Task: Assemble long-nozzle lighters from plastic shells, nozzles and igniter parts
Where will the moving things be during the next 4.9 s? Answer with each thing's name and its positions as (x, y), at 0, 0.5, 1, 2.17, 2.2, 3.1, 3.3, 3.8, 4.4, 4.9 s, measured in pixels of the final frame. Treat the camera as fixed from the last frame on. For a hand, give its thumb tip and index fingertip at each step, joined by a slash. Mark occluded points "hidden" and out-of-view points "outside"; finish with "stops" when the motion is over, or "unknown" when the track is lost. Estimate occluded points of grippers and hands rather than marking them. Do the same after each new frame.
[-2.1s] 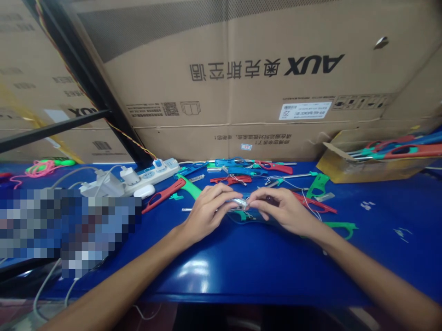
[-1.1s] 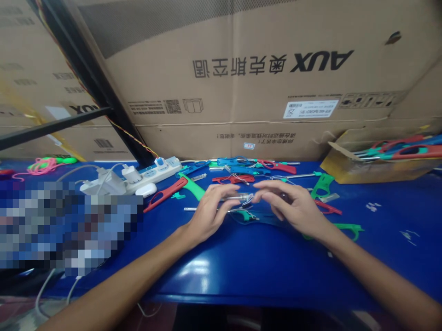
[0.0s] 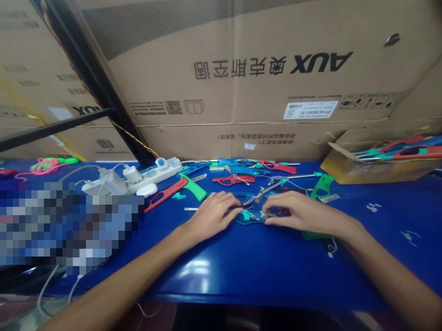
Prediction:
small clear gas tank with valve: (269, 214) (268, 225) (265, 226) (263, 218) stops
left hand: (242, 210)/(240, 209) (245, 213)/(238, 214) (244, 213)/(241, 214) (249, 217)/(249, 218) stops
right hand: (266, 223)/(263, 218) (265, 237)/(261, 230) (262, 238)/(257, 230) (260, 224)/(260, 219) (260, 224)/(260, 219) (260, 225)/(261, 220) (259, 225)/(260, 219) stops

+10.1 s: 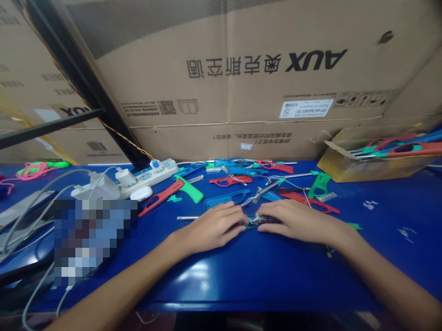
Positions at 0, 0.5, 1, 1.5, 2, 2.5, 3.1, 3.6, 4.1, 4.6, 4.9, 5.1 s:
small clear gas tank with valve: (261, 220) (261, 220) (261, 220) (261, 219) (261, 215) (262, 207) (261, 206) (257, 213) (261, 213) (257, 216) stops
left hand: (246, 228)/(248, 227) (245, 231)/(247, 228) (246, 232)/(247, 228) (245, 229)/(244, 231) (245, 230)/(244, 231) (245, 226)/(246, 228) (245, 222)/(249, 218) (244, 218)/(244, 214) (246, 217)/(249, 212) (245, 214)/(245, 216) (245, 216)/(249, 213) (246, 218)/(251, 214)
right hand: (259, 229)/(259, 225) (260, 230)/(259, 225) (260, 231)/(260, 225) (260, 229)/(260, 226) (258, 223)/(262, 223) (259, 215)/(262, 213) (259, 214)/(254, 208) (255, 224)/(250, 216) (258, 219)/(263, 216) (255, 223)/(260, 220) stops

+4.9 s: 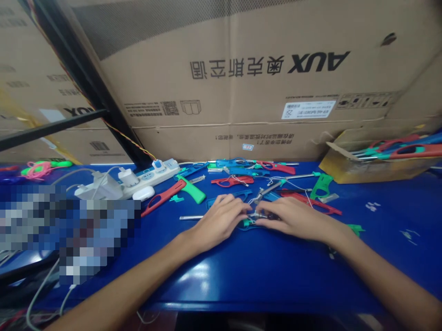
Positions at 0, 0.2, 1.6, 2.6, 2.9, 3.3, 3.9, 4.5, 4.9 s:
left hand: (248, 217)/(252, 214) (249, 218)/(253, 215) (248, 218)/(249, 219) stops
right hand: (257, 223)/(260, 219) (258, 224)/(261, 221) (258, 224)/(257, 221) (254, 227)/(256, 225) (254, 227)/(256, 224) (253, 227)/(257, 225) (255, 225)/(255, 221) (256, 227)/(253, 223) (255, 228)/(253, 226)

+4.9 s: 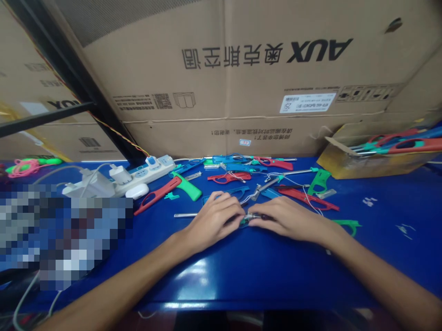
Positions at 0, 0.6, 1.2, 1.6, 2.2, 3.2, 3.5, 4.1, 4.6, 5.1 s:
small clear gas tank with valve: (256, 216) (256, 215) (259, 210) (262, 212) (265, 213) (268, 215) (268, 217) (268, 219) (268, 218) (268, 215)
silver metal nozzle tube: (186, 215) (185, 215) (225, 214) (220, 214) (221, 214) stops
left hand: (244, 218)/(245, 219) (244, 215)/(245, 217) (231, 206)/(236, 205) (233, 221)/(238, 217) (234, 224)/(238, 217) (236, 226)/(240, 219) stops
right hand: (251, 225)/(249, 223) (252, 223)/(249, 219) (255, 215)/(257, 213) (256, 217)/(257, 214) (261, 219)/(257, 215) (266, 219)/(263, 219) (267, 221)/(264, 222) (267, 223)/(265, 223) (266, 222)/(265, 224) (262, 219)/(260, 218)

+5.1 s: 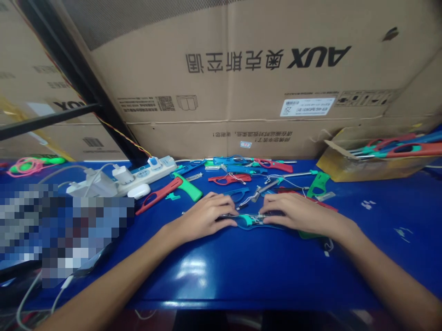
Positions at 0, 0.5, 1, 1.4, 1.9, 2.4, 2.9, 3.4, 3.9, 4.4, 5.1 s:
right hand: (262, 220)/(260, 219) (267, 220)/(268, 217) (270, 219)/(267, 219) (271, 221)/(268, 221) (271, 220)/(270, 219) (269, 219)/(269, 217) (271, 220)/(268, 218) (270, 219)/(269, 218) (270, 212)/(271, 215) (270, 213)/(271, 214) (273, 218)/(272, 220)

